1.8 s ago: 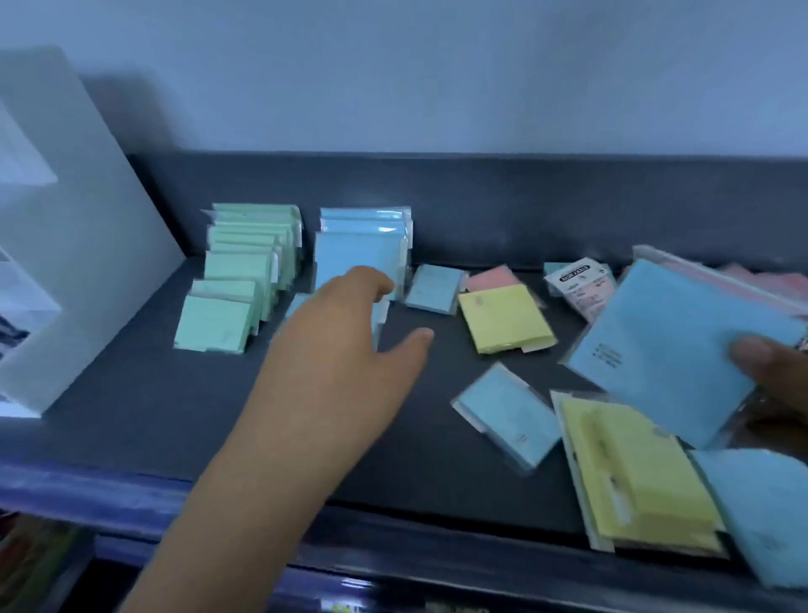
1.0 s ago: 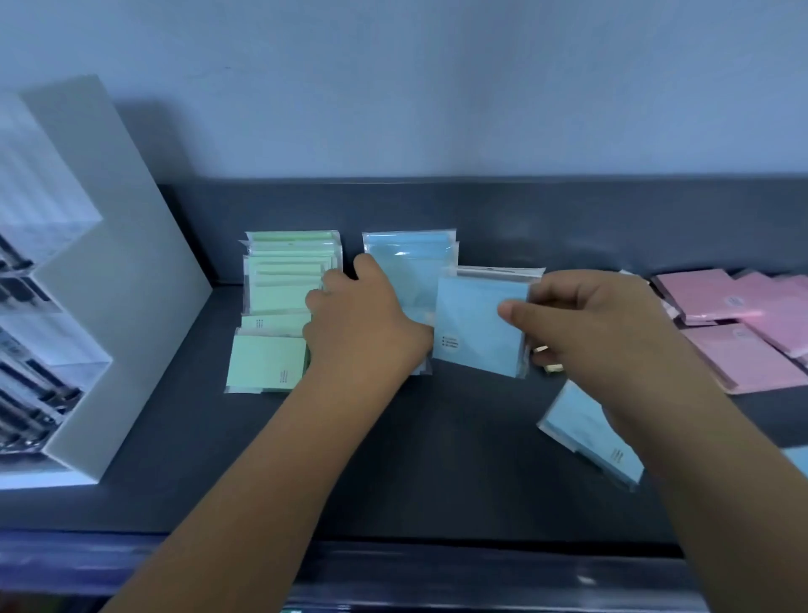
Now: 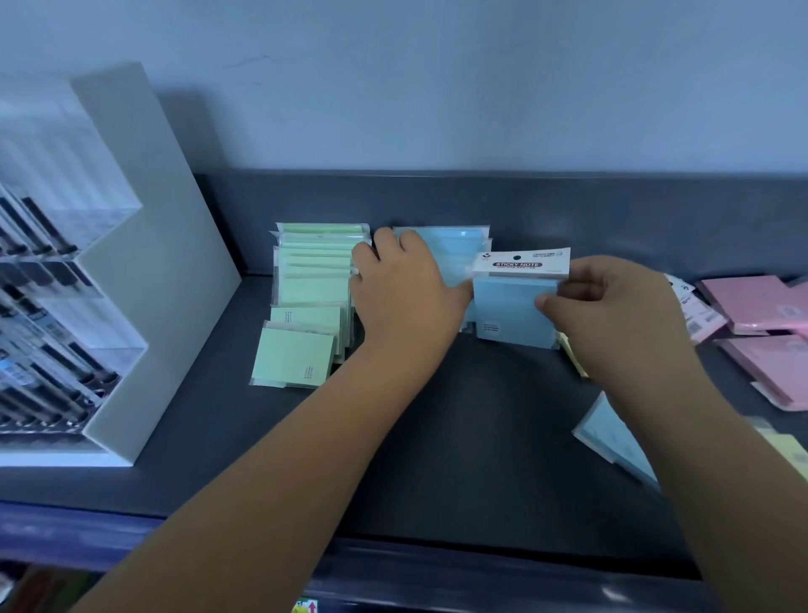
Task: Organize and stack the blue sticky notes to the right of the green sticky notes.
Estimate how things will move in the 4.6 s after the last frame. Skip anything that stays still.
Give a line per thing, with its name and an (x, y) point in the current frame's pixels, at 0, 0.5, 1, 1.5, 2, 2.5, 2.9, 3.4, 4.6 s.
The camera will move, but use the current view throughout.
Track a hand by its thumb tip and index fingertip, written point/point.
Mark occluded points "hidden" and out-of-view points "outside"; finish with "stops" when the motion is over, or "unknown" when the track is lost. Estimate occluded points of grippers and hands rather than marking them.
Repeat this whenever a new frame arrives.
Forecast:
square blue sticky note pack: (518, 303) (507, 308) (491, 296) (451, 299) (437, 293) (437, 293) (430, 286) stops
wide blue sticky note pack: (448, 276) (439, 279) (410, 287) (401, 280) (395, 279) (388, 271) stops
blue sticky note pack: (632, 290) (632, 290) (632, 290) (632, 290) (632, 290) (632, 290) (632, 290) (632, 290) outside
left hand: (469, 278)/(410, 251) (439, 293)/(410, 254) (408, 310)/(386, 290) (425, 307)/(421, 299) (438, 311)/(413, 287) (449, 315)/(429, 284) (527, 339)/(504, 303) (769, 370)/(737, 355) outside
right hand: (541, 297)/(541, 276) (537, 293)/(525, 279) (516, 282)/(508, 277) (470, 277)/(469, 260) (460, 286)/(470, 262) (457, 275)/(464, 262) (635, 324)/(640, 302) outside outside

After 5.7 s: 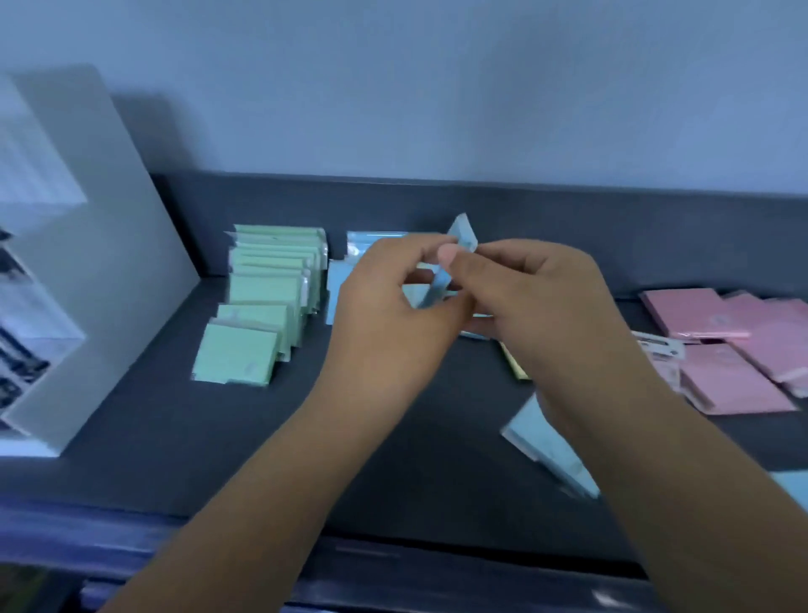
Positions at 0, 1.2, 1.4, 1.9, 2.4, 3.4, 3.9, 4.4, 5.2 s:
blue sticky note pack: (448, 263) (373, 314) (373, 315) (376, 316) (376, 316) (376, 316) (376, 316) (376, 316) hidden
blue sticky note pack: outside outside outside outside outside outside outside outside (411, 347)
left hand: (463, 288)/(469, 249) (335, 307)/(337, 291) (343, 303)/(339, 278) (372, 262)/(327, 244) (505, 291)/(430, 269) outside outside outside (375, 334)/(375, 337)
right hand: (448, 254)/(438, 272) (397, 314)/(402, 291) (393, 311)/(398, 291) (400, 257)/(442, 219) (594, 291)/(629, 257) outside outside outside (458, 345)/(456, 335)

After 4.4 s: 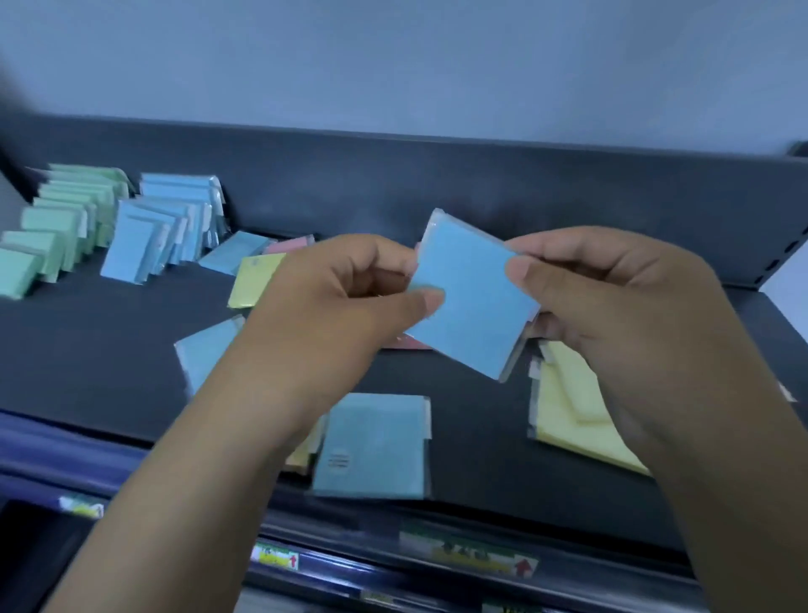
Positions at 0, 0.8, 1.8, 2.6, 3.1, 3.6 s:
blue sticky note pack: (472, 296) (92, 264) (105, 245) (116, 252) (122, 256) (122, 256)
left hand: (430, 298)/(434, 284) (45, 249)/(30, 248) (64, 233)/(16, 227) (70, 243)/(73, 197) (11, 186)/(20, 193) (62, 231)/(97, 221)
right hand: (518, 268)/(505, 258) (122, 263)/(112, 253) (147, 244)/(162, 223) (143, 229)/(166, 222) (57, 200)/(130, 182) (142, 252)/(213, 199)

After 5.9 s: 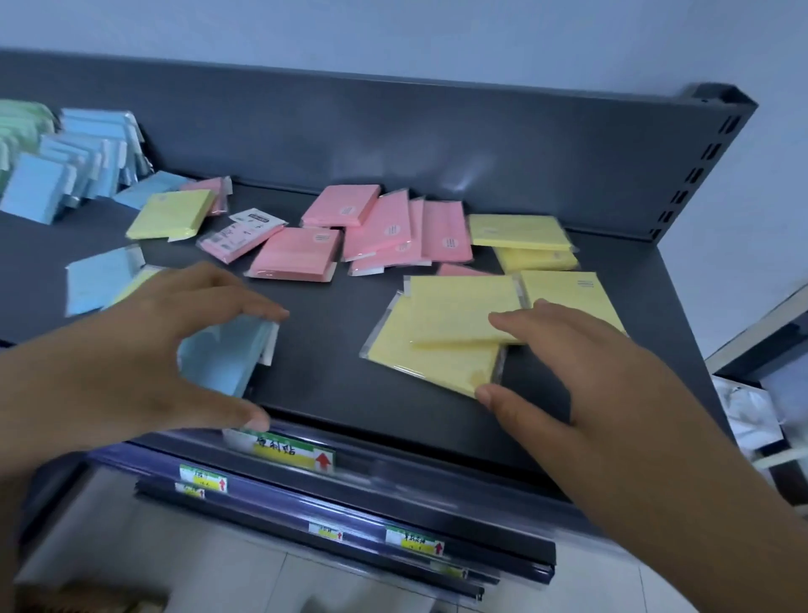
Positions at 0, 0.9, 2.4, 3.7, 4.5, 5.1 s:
large blue sticky note pack: (227, 356) (201, 282) outside (15, 186) stops
left hand: (276, 430)/(297, 318) (141, 298)/(137, 201) outside outside outside (140, 274)/(152, 227)
right hand: (487, 400)/(475, 321) (212, 265)/(193, 269) (6, 176)/(17, 150) (19, 156)/(44, 147) (22, 158)/(71, 133) (304, 268)/(344, 237)

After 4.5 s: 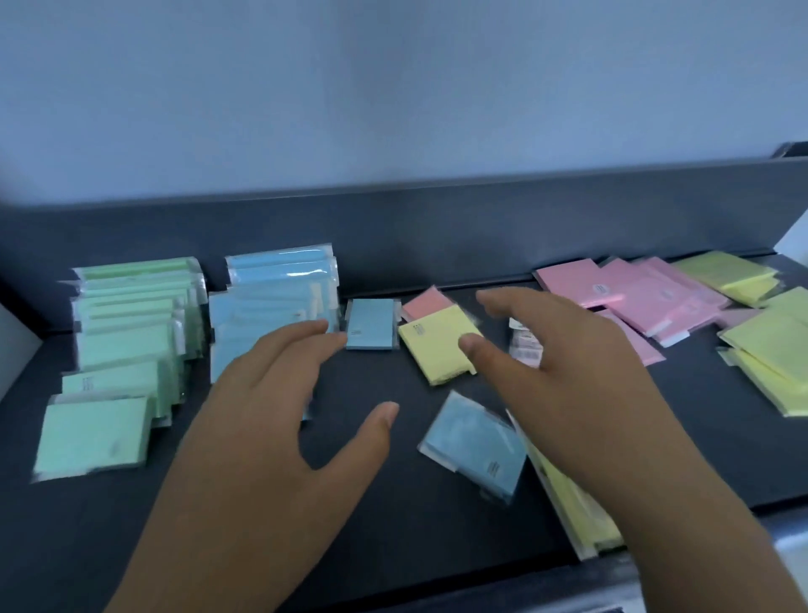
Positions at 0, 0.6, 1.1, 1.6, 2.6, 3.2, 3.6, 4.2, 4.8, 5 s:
small blue sticky note pack: (475, 444) (475, 444) (475, 444) (475, 444) (305, 380) (261, 412) (258, 402) (247, 396) (250, 420) (250, 420)
left hand: (389, 421)/(359, 338) (515, 420)/(491, 363) (570, 414)/(523, 363) (566, 485)/(484, 350) (285, 419)/(238, 323) (203, 412)/(196, 411) (203, 387)/(198, 378) (184, 380)/(192, 362) (217, 366)/(201, 331) (259, 374)/(241, 346)
right hand: (469, 332)/(470, 288) outside/(788, 316) (783, 345)/(741, 309) (667, 358)/(632, 327) (346, 384)/(327, 354) (288, 387)/(282, 365) (289, 372)/(287, 355) (285, 360)/(284, 344) (264, 339)/(303, 326) (309, 352)/(333, 319)

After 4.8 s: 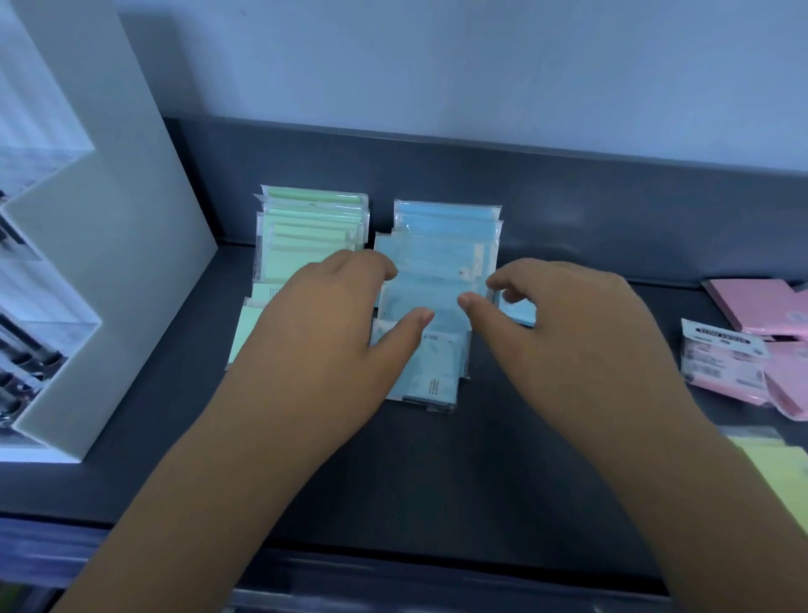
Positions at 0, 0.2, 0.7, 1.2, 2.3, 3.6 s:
small blue sticky note pack: (518, 307) (518, 307) (518, 307) (518, 307) (518, 307) (510, 278)
left hand: (427, 305)/(397, 267) (466, 322)/(431, 291) (731, 391)/(700, 334) outside (674, 400)/(626, 355) (484, 301)/(476, 277)
right hand: (471, 289)/(490, 284) (527, 312)/(530, 283) outside outside outside (479, 320)/(532, 199)

